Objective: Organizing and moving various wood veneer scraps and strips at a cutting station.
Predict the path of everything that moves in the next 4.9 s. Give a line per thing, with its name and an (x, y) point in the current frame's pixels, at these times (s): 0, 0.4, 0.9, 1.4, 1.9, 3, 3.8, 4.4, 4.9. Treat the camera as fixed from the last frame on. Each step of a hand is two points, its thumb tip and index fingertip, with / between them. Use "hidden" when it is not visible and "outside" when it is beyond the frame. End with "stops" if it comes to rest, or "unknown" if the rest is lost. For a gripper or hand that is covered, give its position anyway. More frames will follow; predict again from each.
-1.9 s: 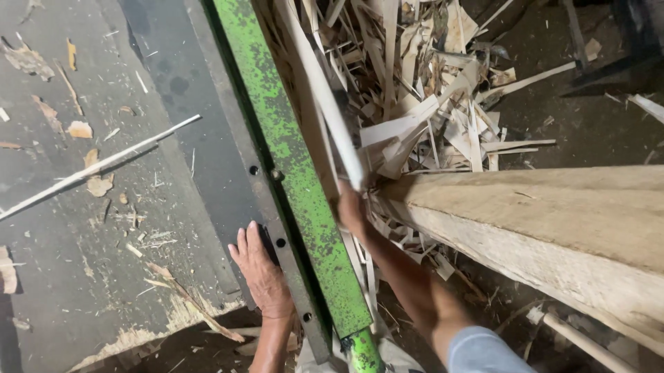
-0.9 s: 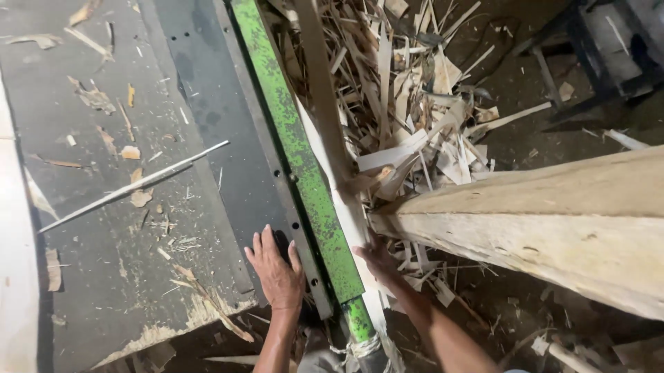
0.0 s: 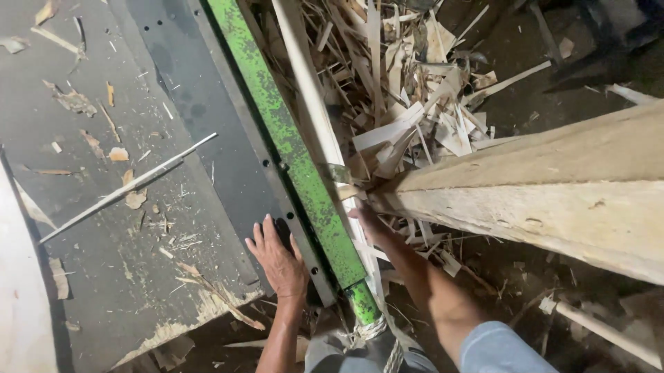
green cutter blade lever: (288, 143) (288, 143) (288, 143) (288, 143) (288, 143) (288, 143) (288, 143) (288, 143) (320, 172)
long pale veneer strip: hidden hidden outside outside (111, 222) (88, 212) (91, 259) (10, 309) (113, 279)
long pale veneer strip: hidden hidden outside outside (187, 85) (90, 197) stops
narrow veneer strip with ragged bark end: (309, 88) (301, 80) (314, 21) outside (153, 128) stops
left hand: (291, 235)/(267, 216) (290, 234)/(267, 215) (301, 226)/(275, 212) (274, 233)/(262, 208) (250, 206)/(272, 179) (176, 256)/(172, 247) (156, 281)/(123, 269) (126, 318)/(112, 305) (219, 217)/(211, 215)
right hand: (349, 210)/(347, 198) (336, 186)/(349, 195) (371, 159)/(384, 166) (321, 174)/(357, 112) (361, 308)/(370, 252) (438, 244)/(435, 236) (316, 299)/(312, 263) (350, 264)/(347, 255) (416, 335)/(423, 270)

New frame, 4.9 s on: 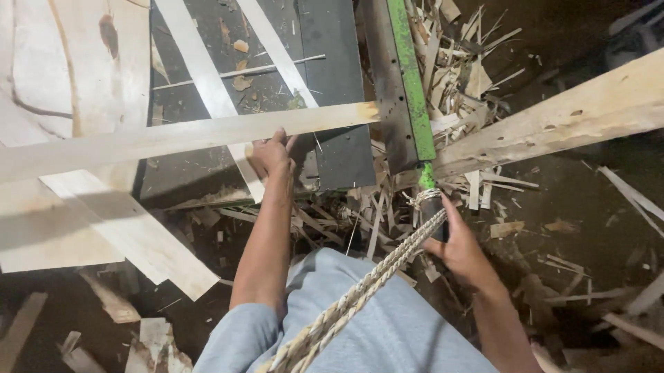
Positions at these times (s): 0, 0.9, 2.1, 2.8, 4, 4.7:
green cutter blade lever: (410, 78) (397, 73) (386, 58) (391, 67) (385, 68) (369, 21)
long pale veneer strip: (176, 138) (166, 92) (236, 130) (162, 94) (102, 153) (49, 168)
left hand: (278, 129)/(272, 125) (278, 127)/(272, 122) (232, 146)/(238, 146) (94, 108)/(57, 106) (48, 172)/(22, 174) (59, 159)/(40, 158)
right hand: (424, 238)/(441, 193) (402, 234)/(417, 216) (408, 234)/(429, 211) (409, 231)/(427, 202) (411, 222)/(417, 208) (271, 238)/(269, 227)

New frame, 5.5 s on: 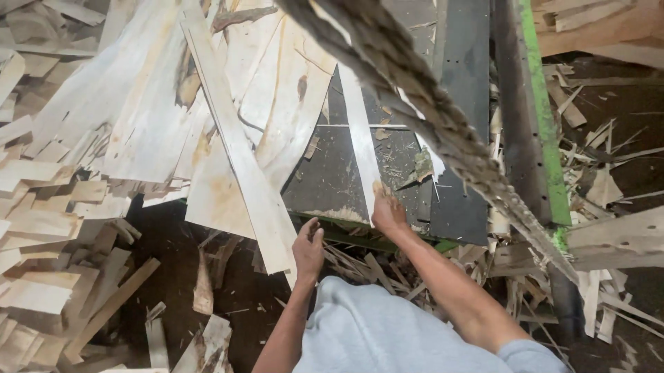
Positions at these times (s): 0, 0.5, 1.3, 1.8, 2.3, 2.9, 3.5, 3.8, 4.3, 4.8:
green cutter blade lever: (542, 114) (542, 114) (542, 114) (558, 150) (620, 145) (562, 154) (575, 118) (568, 120) (574, 128) (551, 119)
long pale veneer strip: (355, 109) (346, 56) (382, 140) (326, 132) (330, 159) (323, 157) (391, 162) (391, 157) (333, 173) (312, 204)
left hand: (319, 229)/(313, 218) (350, 225)/(347, 215) (387, 163)/(388, 159) (380, 162)/(377, 164) (416, 177)/(413, 174) (417, 176)/(412, 172) (408, 244)/(411, 243) (405, 226)/(404, 223) (277, 230)/(273, 214) (347, 184)/(354, 190)
right hand: (374, 208)/(379, 183) (379, 212)/(379, 190) (431, 284)/(428, 266) (546, 268)/(541, 258) (571, 305)/(588, 278) (521, 299)/(534, 293) (537, 300)/(548, 296) (540, 299)/(551, 299) (535, 301)/(546, 297) (534, 301)/(549, 299)

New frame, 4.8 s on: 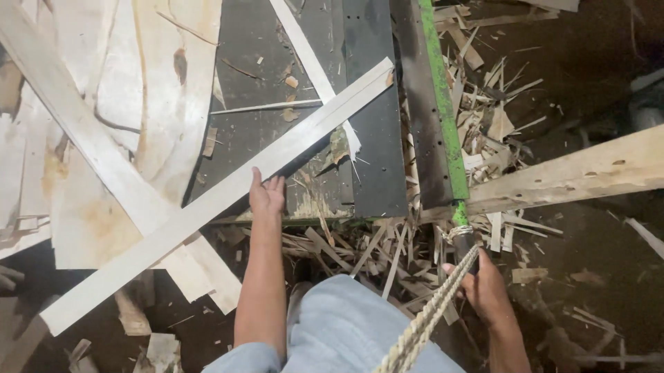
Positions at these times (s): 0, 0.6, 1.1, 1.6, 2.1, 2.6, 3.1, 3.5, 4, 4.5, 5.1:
green cutter blade lever: (442, 104) (432, 102) (480, 101) (437, 103) (444, 71) (443, 83) (441, 68) (449, 69) (457, 71) (446, 87) (419, 116)
long pale veneer strip: (223, 195) (204, 143) (232, 128) (184, 145) (207, 202) (117, 146) stops
narrow veneer strip with ragged bark end: (306, 54) (306, 54) (306, 54) (306, 54) (306, 54) (306, 54) (298, 21) (341, 22) (393, 65) (392, 78) (389, 107)
left hand: (255, 170)/(267, 172) (250, 138)/(242, 137) (262, 128)/(256, 127) (250, 143)/(244, 143) (195, 182)/(169, 172) (273, 151)/(263, 145) (346, 117)/(326, 117) (348, 127)/(341, 119) (383, 194)/(381, 178) (383, 186)/(377, 163) (385, 177)/(386, 162)
right hand: (446, 266)/(458, 259) (439, 259)/(452, 238) (479, 263)/(488, 239) (441, 258)/(444, 251) (455, 243)/(460, 238) (453, 246)/(452, 240) (447, 253)/(451, 245) (447, 255)/(456, 243) (452, 258)/(460, 239) (451, 264)/(457, 241) (421, 260)/(432, 241)

